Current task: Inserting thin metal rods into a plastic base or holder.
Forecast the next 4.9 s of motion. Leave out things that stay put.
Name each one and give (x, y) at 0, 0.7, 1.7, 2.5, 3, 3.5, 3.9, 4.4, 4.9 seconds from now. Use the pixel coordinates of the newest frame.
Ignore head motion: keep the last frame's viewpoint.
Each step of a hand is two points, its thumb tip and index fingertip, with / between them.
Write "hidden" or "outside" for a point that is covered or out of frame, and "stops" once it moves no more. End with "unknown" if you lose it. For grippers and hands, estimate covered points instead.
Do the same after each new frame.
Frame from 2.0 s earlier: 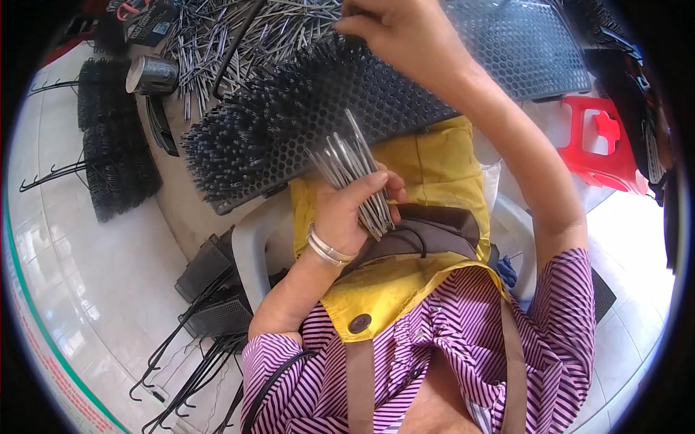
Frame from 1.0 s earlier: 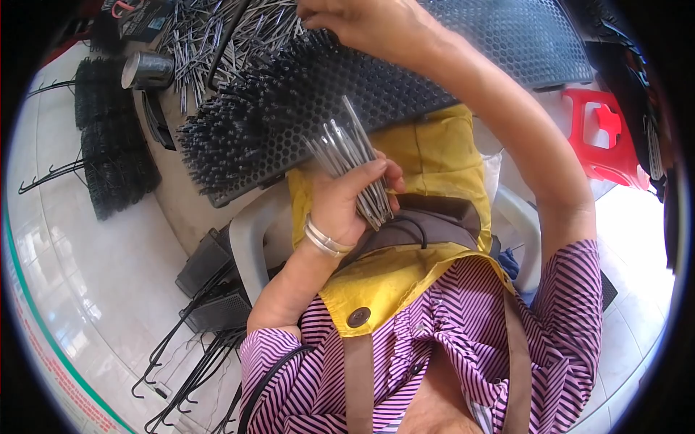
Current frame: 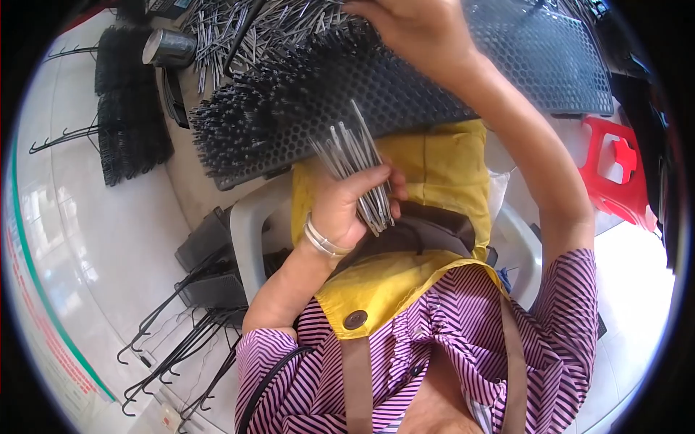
bundle of thin metal rods: (359, 174) (369, 167) (362, 194) (360, 192) (361, 193) (353, 186) (365, 185) (361, 207) (349, 225)
small bunch of metal rods: hidden hidden (415, 162) (382, 27) hidden hidden hidden hidden hidden
left hand: (380, 170)/(387, 163) (393, 161)/(401, 156) (392, 204)/(399, 192) (387, 209)/(389, 198) (385, 206)/(387, 198) (377, 199)/(380, 191) (386, 191)/(391, 186) (380, 213)/(390, 207) (374, 238)/(380, 223)
right hand: (359, 3)/outside (384, 54)/(397, 40) (415, 150)/(421, 147) (376, 26)/(387, 20) (340, 41)/(372, 41) (321, 26)/(309, 11) (370, 62)/(352, 40) (370, 195)/(386, 167) (375, 215)/(386, 204)

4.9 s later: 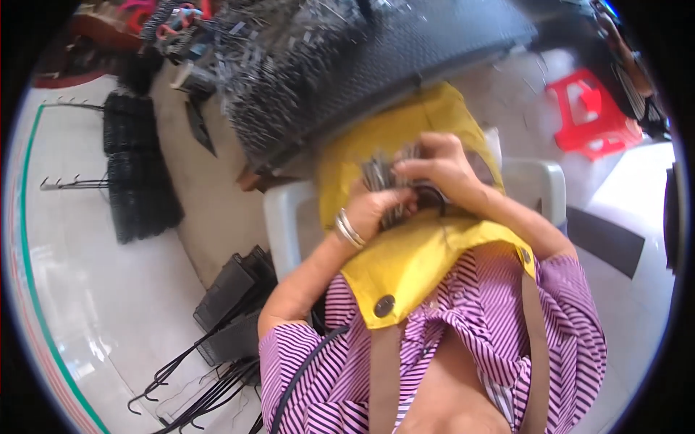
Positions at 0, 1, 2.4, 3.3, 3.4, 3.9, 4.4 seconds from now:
small bunch of metal rods: (406, 165) (387, 51) hidden hidden hidden hidden hidden
small bunch of metal rods: hidden hidden hidden hidden hidden (404, 171) (385, 43)
left hand: (408, 192)/(409, 180) (389, 179)/(394, 180) (386, 179)/(389, 178) (395, 189)/(405, 183) (399, 192)/(408, 186) (397, 179)/(404, 171) (380, 176)/(395, 179)
right hand: (403, 169)/(409, 160) (399, 28)/(399, 24) (343, 28)/(350, 22) (377, 164)/(389, 170) (375, 169)/(382, 176) (398, 156)/(401, 157) (399, 16)/(398, 20)

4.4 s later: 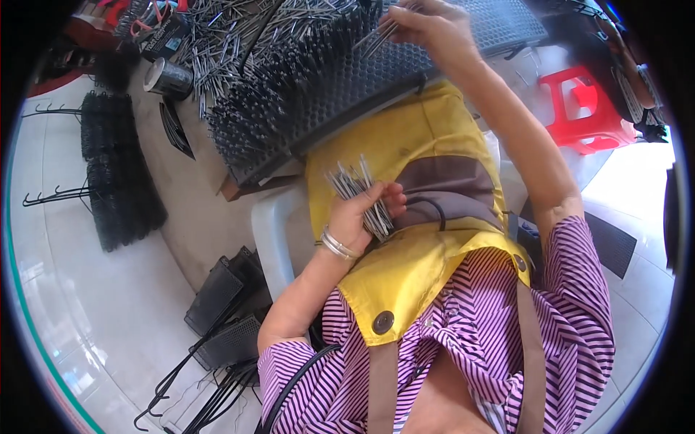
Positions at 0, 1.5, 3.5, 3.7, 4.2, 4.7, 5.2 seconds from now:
small bunch of metal rods: (380, 36) (342, 48) hidden hidden hidden hidden hidden
left hand: (373, 184)/(390, 185) (373, 183)/(386, 185) (382, 190)/(395, 184) (383, 192)/(397, 185) (383, 193)/(396, 184) (388, 194)/(394, 184) (393, 185)/(398, 182)
right hand: (397, 6)/(396, 10) (342, 33)/(343, 30) (327, 21)/(334, 22) (332, 29)/(347, 28) (369, 166)/(390, 158) (395, 161)/(396, 161) (396, 151)/(401, 154)

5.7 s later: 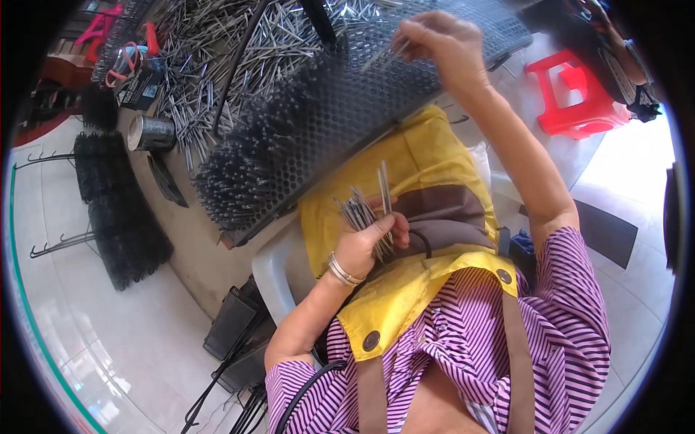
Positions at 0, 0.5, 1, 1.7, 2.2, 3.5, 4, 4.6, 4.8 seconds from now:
bundle of thin metal rods: (367, 225) (368, 229) (368, 229) (364, 233) (359, 230) (364, 233) (374, 239) stops
small bunch of metal rods: (389, 52) (348, 38) hidden hidden hidden hidden hidden hidden hidden
small bunch of metal rods: hidden hidden hidden (381, 199) (401, 84) hidden hidden hidden hidden
left hand: (391, 217)/(391, 201) (390, 225)/(392, 210) (389, 227)/(391, 211) (386, 229)/(393, 217) (378, 221)/(387, 206) (384, 223)/(392, 207) (395, 232)/(412, 224) (397, 225)/(402, 217) (393, 226)/(399, 222)
right hand: (407, 22)/(404, 26) (355, 15)/(356, 18) (330, 34)/(345, 28) (375, 197)/(383, 188) (408, 55)/(406, 64) (337, 29)/(338, 19) (372, 221)/(378, 214) (391, 204)/(402, 203) (394, 212)/(395, 201)

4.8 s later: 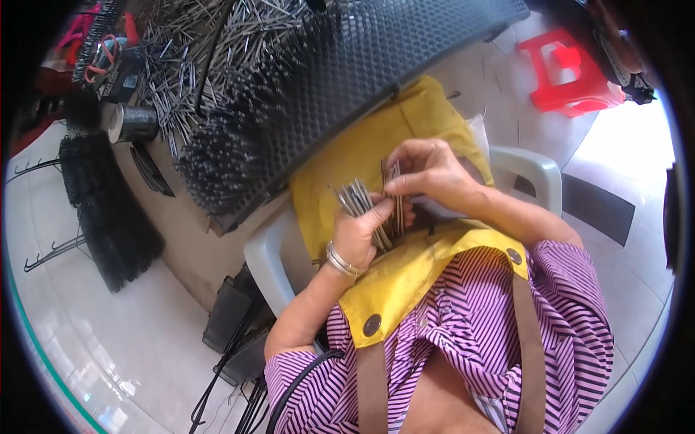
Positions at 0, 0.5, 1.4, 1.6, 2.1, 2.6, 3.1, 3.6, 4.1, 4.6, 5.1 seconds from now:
small bunch of metal rods: (394, 195) (403, 131) (341, 13) (338, 12) hidden hidden hidden hidden hidden hidden hidden
small bunch of metal rods: hidden hidden hidden hidden hidden hidden hidden (390, 151) (341, 24) (340, 26) hidden
left hand: (390, 200)/(395, 197) (375, 194)/(385, 192) stops
right hand: (391, 185)/(391, 174) (413, 94)/(409, 92) (354, 2)/outside (352, 4)/outside (322, 19)/(321, 12) (333, 20)/(337, 13) (375, 174)/(379, 179) (389, 122)/(384, 123) outside outside (321, 36)/(314, 26)

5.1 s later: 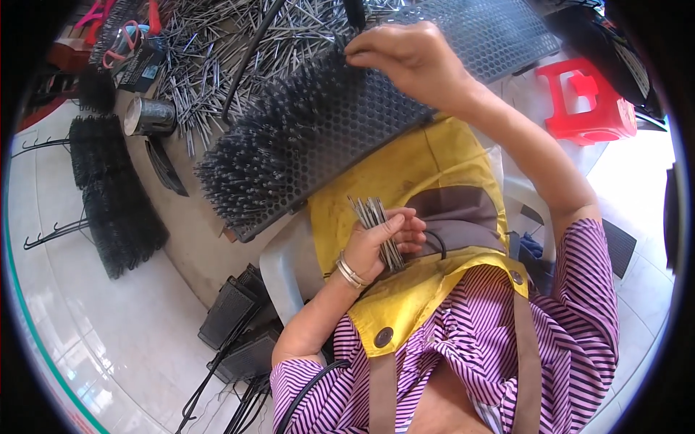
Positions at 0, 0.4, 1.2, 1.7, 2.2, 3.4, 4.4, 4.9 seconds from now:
bundle of thin metal rods: (378, 230) (379, 230) (377, 230) (391, 230) (398, 232) (358, 224) hidden hidden
small bunch of metal rods: hidden hidden hidden hidden hidden (389, 91) (347, 62) (347, 53)
left hand: (397, 217)/(411, 213) (399, 216)/(412, 211) (396, 215)/(410, 210) (406, 222)/(425, 211) (424, 231)/(433, 213) (371, 205)/(385, 198) unknown
right hand: (359, 56)/(353, 45) (357, 56)/(356, 47) (349, 32)/(356, 30) (348, 38)/(354, 29) (399, 208)/(395, 190) (412, 60)/(403, 56) (351, 46)/(348, 40) (348, 36)/(345, 29)

